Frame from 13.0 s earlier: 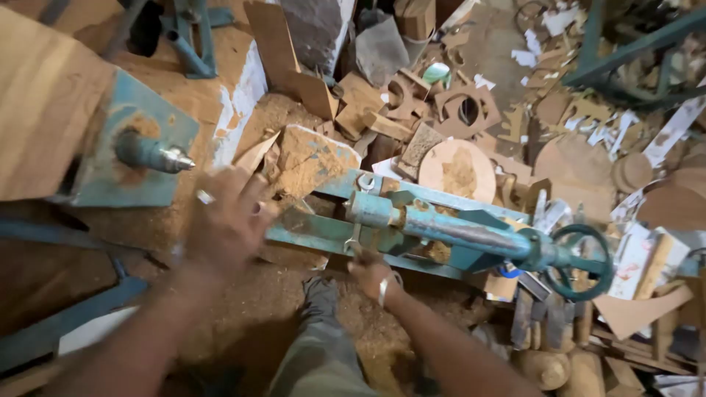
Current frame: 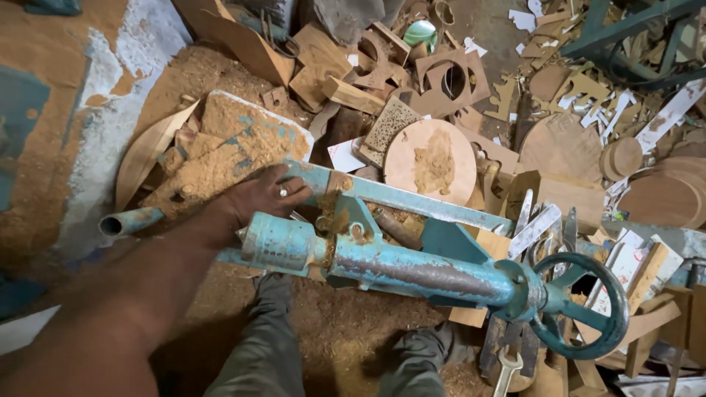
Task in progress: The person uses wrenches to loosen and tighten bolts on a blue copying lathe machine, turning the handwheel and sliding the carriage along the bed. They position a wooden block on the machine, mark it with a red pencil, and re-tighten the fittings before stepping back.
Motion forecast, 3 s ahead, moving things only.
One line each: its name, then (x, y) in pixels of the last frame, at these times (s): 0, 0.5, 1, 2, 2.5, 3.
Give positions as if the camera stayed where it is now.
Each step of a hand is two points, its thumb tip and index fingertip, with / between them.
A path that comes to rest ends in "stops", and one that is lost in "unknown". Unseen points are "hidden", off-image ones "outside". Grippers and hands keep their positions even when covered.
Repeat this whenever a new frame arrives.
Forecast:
blue lathe tailstock with handwheel: (419, 272) (419, 272) (419, 272) (413, 278) (389, 282) (399, 275)
steel open-ended wrench: hidden hidden (195, 222) (216, 205) (169, 211) (188, 227)
steel open-ended wrench: hidden hidden (600, 295) (586, 274) (567, 275) hidden
left hand: (283, 208)/(291, 208) (268, 239)/(278, 215) (222, 260)/(220, 269) (270, 235)/(246, 233) (236, 236)/(214, 231) (207, 263)/(209, 272)

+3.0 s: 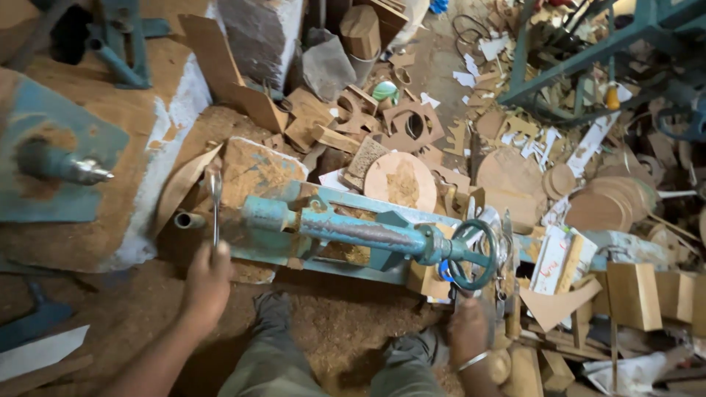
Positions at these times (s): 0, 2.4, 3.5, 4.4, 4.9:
steel open-ended wrench: (215, 215) (256, 241) stops
rectangular wooden block: (7, 94) (157, 204) (165, 203) (167, 203) (178, 206)
left hand: (226, 247)/(226, 259) (171, 222)/(192, 172) (178, 238)/(197, 174) (177, 237)/(198, 175) (172, 208)/(210, 180)
right hand: (458, 305)/(455, 303) (508, 317)/(511, 304) (478, 235)/(490, 243) (478, 233)/(493, 238) (482, 237)/(495, 245)

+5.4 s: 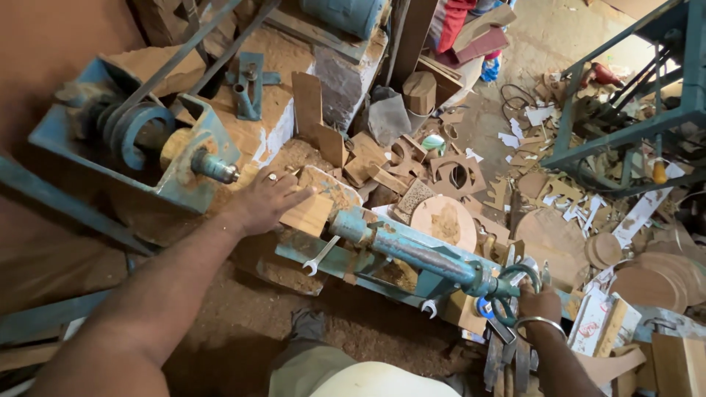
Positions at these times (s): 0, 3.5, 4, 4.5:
blue lathe tailstock with handwheel: (428, 257) (418, 252) (416, 253) (411, 258)
rectangular wooden block: (289, 203) (190, 121) hidden hidden
left hand: (281, 205)/(313, 189) (346, 204)/(342, 214) (345, 205)/(339, 212) (305, 194)/(340, 199)

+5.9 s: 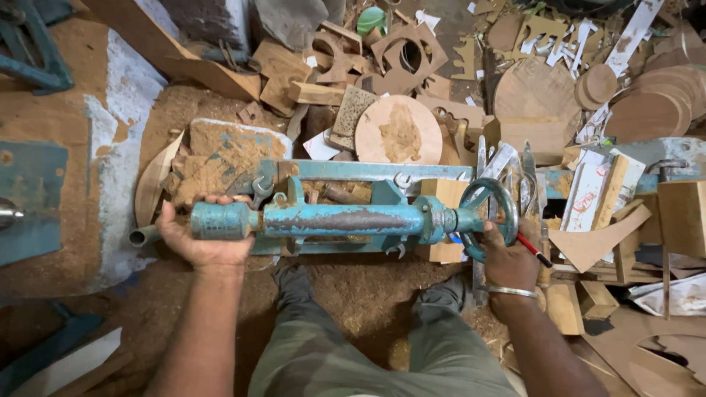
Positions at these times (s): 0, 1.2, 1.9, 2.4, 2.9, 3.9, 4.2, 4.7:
red pencil: (529, 247) (530, 244) (253, 223) (239, 210) (239, 205) (241, 209) (313, 302) (317, 281)
left hand: (162, 206)/(203, 198) (138, 198)/(197, 184) (285, 258)/(291, 257) (285, 247)/(282, 241) (290, 241)/(283, 236) (299, 245)/(294, 247) (245, 239)/(240, 242) (256, 223)/(256, 203)
right hand: (487, 224)/(493, 227) (488, 222)/(500, 225) (225, 265)/(230, 204) (247, 216)/(239, 205) (246, 213)/(239, 202) (250, 215)/(242, 203) (293, 313)/(287, 286) (317, 279)/(309, 285)

